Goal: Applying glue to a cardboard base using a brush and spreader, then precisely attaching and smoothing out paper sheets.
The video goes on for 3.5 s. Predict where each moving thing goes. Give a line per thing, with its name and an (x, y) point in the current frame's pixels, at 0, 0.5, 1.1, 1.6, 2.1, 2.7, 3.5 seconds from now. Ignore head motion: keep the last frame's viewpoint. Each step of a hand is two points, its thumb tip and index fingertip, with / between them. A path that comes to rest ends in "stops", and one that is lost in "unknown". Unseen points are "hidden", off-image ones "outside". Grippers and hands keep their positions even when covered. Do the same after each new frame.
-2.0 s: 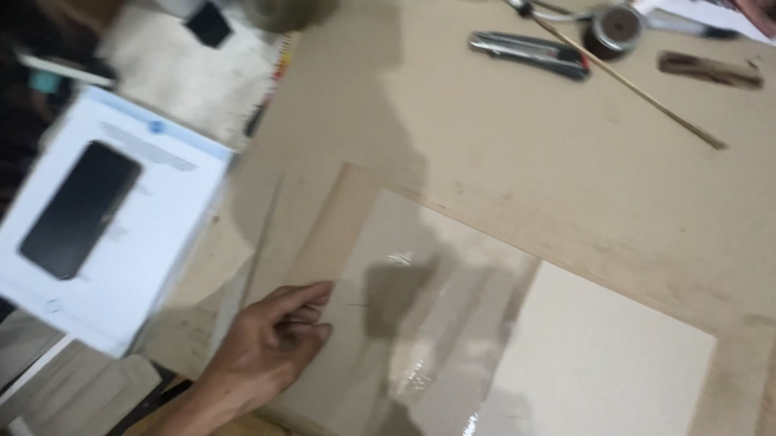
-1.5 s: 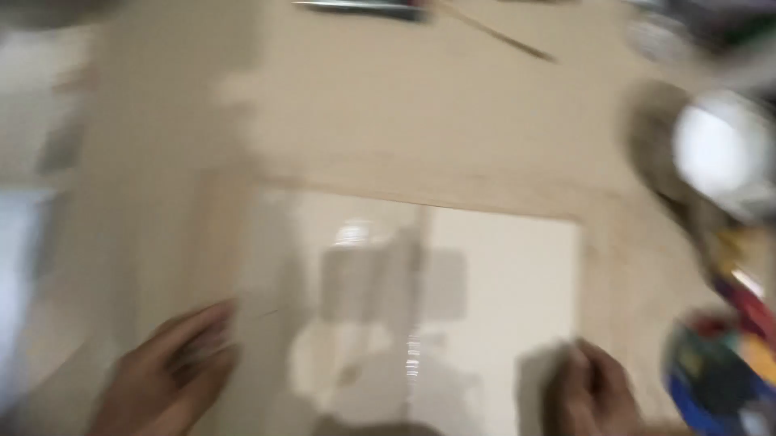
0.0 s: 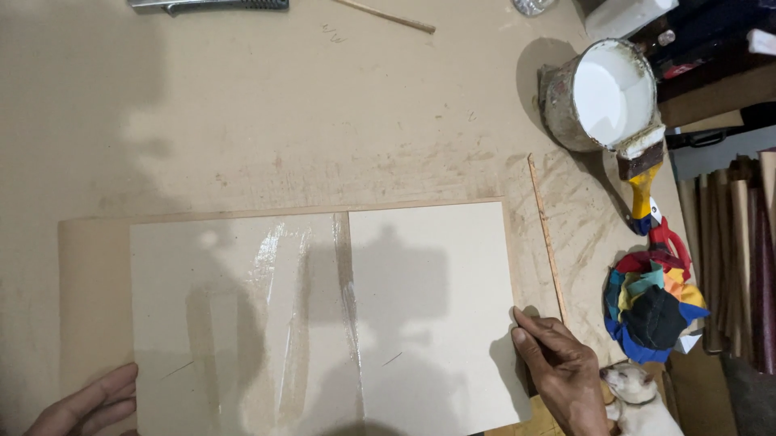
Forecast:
glue-streaked cardboard panel: (245, 333) (245, 333) (256, 338) (267, 358) (261, 350) (266, 347) (279, 339)
plain cream cardboard panel: (436, 321) (437, 321) (442, 290) (446, 285) (444, 271) (440, 270) (430, 289)
left hand: (113, 384)/(134, 370) (116, 384)/(136, 368) (155, 408)/(131, 352) (123, 406)/(151, 377) (164, 412)/(149, 347) (188, 409)/(153, 354) (326, 282)/(330, 252)
right hand: (517, 336)/(516, 312) (518, 337)/(517, 316) (518, 308)/(520, 301) (510, 316)/(513, 291) (510, 307)/(516, 281) (514, 308)/(515, 287) (504, 312)/(508, 285)

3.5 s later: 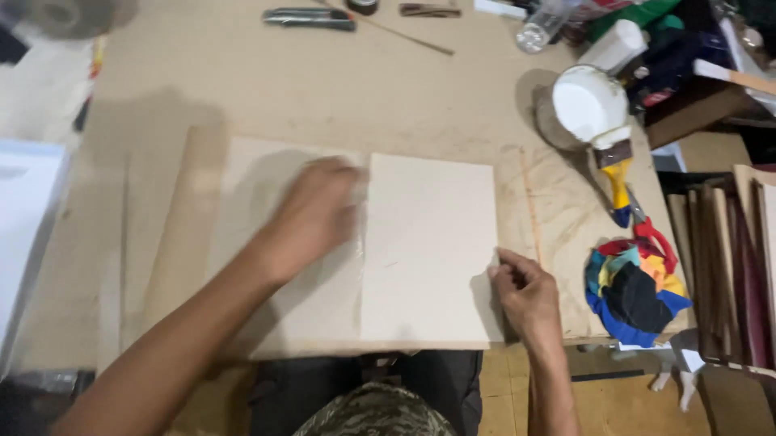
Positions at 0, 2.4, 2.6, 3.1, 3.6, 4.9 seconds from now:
plain cream cardboard panel: (432, 248) (443, 251) (441, 248) (452, 243) (648, 290) (503, 227)
left hand: (348, 207)/(354, 187) (441, 140)/(449, 138) (367, 184)/(388, 136) (329, 240)/(338, 211) (338, 250)/(326, 186) (337, 250)/(324, 210)
right hand: (493, 272)/(499, 252) (495, 270)/(501, 245) (497, 264)/(501, 254) (508, 273)/(511, 284) outside/(739, 407) (574, 248)/(578, 226)

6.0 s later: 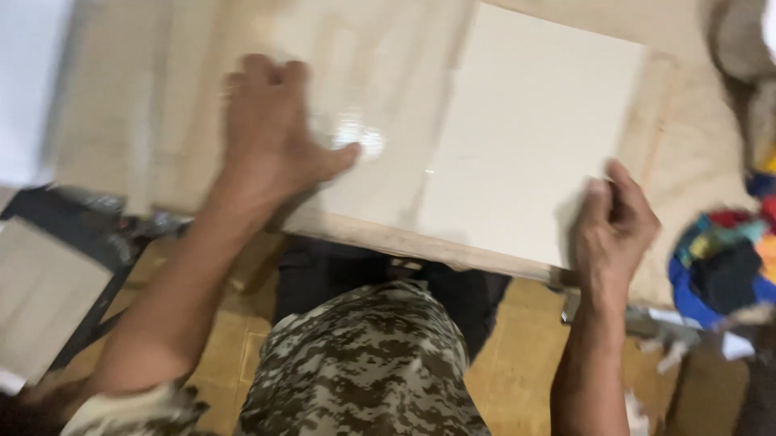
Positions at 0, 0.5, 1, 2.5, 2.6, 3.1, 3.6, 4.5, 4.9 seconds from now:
glue-streaked cardboard panel: (364, 103) (364, 103) (364, 89) (352, 88) (348, 84) (346, 92) (354, 90) (343, 91) (347, 94)
plain cream cardboard panel: (533, 139) (536, 139) (534, 138) (507, 138) (510, 138) (508, 132) (521, 135) (512, 137) (512, 137)
left hand: (359, 152)/(300, 88) (357, 155)/(298, 80) (329, 98)/(264, 52) (239, 83)/(271, 57) (228, 92)/(269, 71) (232, 93)/(266, 48) (268, 91)/(265, 52) (276, 102)/(261, 44) (278, 101)/(260, 49)
right hand: (602, 184)/(612, 166) (564, 202)/(606, 166) (579, 181)/(596, 165) (576, 181)/(594, 171) (578, 176)/(585, 187) (572, 173)/(597, 160) (574, 171)/(590, 166) (574, 174)/(607, 149) (425, 227)/(430, 177)

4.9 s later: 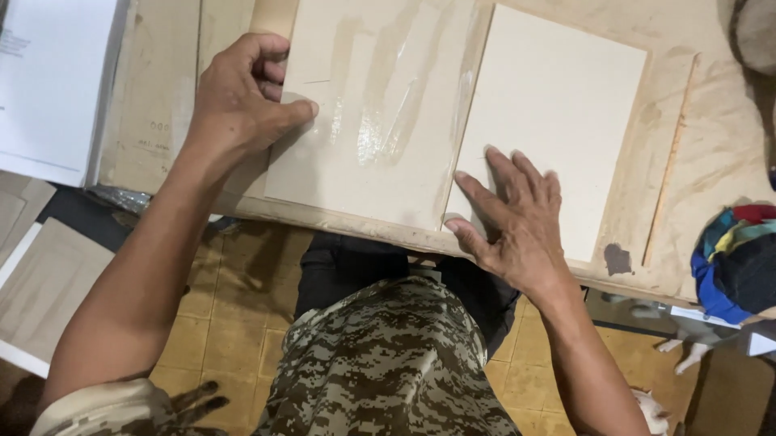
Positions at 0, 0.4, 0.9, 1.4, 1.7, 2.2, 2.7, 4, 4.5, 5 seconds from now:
glue-streaked cardboard panel: (378, 99) (384, 103) (395, 97) (380, 101) (377, 101) (388, 90) (399, 93) (388, 88) (374, 101) (379, 90)
left hand: (312, 107)/(295, 58) (310, 106)/(294, 66) (325, 108)/(309, 59) (317, 109)/(296, 56) (318, 108)/(297, 56) (319, 106)/(299, 61) (318, 108)/(301, 67) (301, 92)/(308, 46) (304, 102)/(295, 55) (331, 111)/(297, 47)
right hand: (453, 229)/(458, 179) (451, 227)/(455, 182) (454, 236)/(462, 187) (453, 236)/(454, 184) (454, 236)/(455, 184) (450, 240)/(456, 183) (449, 234)/(457, 190) (436, 227)/(453, 187) (442, 225)/(450, 173) (475, 95)/(489, 43)

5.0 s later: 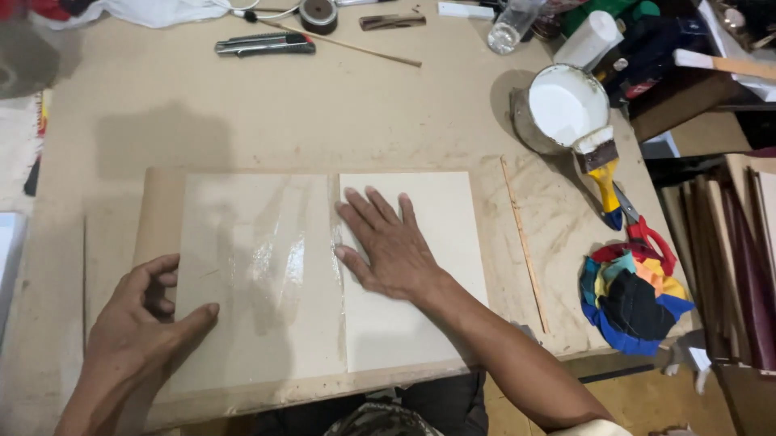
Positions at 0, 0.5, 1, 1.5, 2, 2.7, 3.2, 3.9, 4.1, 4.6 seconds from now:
glue-streaked cardboard panel: (258, 272) (256, 283) (196, 337) (196, 318) (198, 326) (167, 338) (213, 269) (225, 265) (233, 264) (258, 271)
left hand: (212, 311)/(176, 265) (209, 307)/(185, 266) (193, 305)/(182, 273) (206, 303)/(180, 275) (199, 307)/(187, 276) (194, 305)/(172, 298) (211, 298)/(194, 267) (208, 300)/(190, 270) (207, 297)/(187, 270) (209, 295)/(192, 276)
right hand: (338, 251)/(341, 205) (350, 234)/(360, 188) (350, 233)/(357, 188) (350, 231)/(356, 192) (351, 237)/(353, 198) (350, 359)/(347, 275) (341, 356)/(344, 282) (342, 362)/(339, 282) (342, 359)/(340, 281) (402, 296)/(396, 256)

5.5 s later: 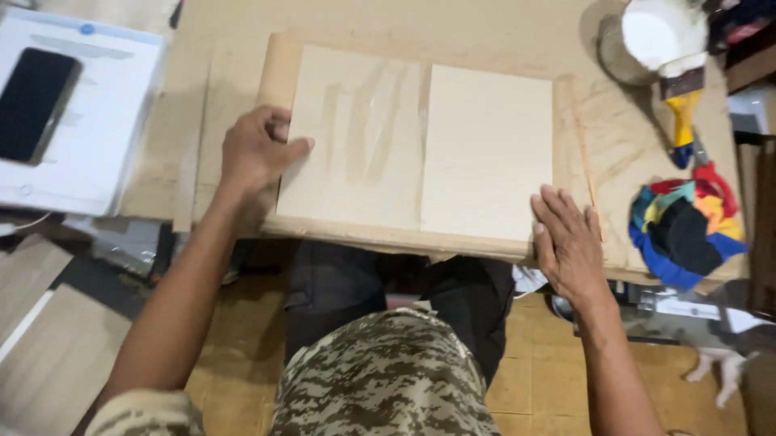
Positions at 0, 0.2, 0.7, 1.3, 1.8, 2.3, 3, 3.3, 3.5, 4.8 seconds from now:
glue-streaked cardboard panel: (358, 139) (364, 122) (284, 110) outside stops
thin orange wooden strip: (583, 155) (583, 155) (586, 151) (535, 160) (420, 139) (411, 156) (439, 147) stops
large brown paper sheet: (406, 145) (406, 145) (406, 145) (406, 145) (403, 151) (396, 165) (409, 143) stops
left hand: (304, 147)/(288, 121) (308, 140)/(286, 118) (228, 119)/(224, 100) (319, 1)/outside (398, 189)/(403, 168) (406, 206)/(415, 183) (432, 201)/(441, 166) (434, 211)/(439, 176) (430, 207)/(430, 178) (431, 222)/(443, 150)
right hand: (538, 228)/(533, 200) (545, 227)/(537, 200) (613, 222)/(619, 202) (536, 244)/(543, 225) (427, 209)/(432, 197) (413, 218)/(414, 215) (461, 241)/(464, 216) (459, 242)/(462, 217) (458, 243)/(462, 217) (434, 204)/(430, 173)

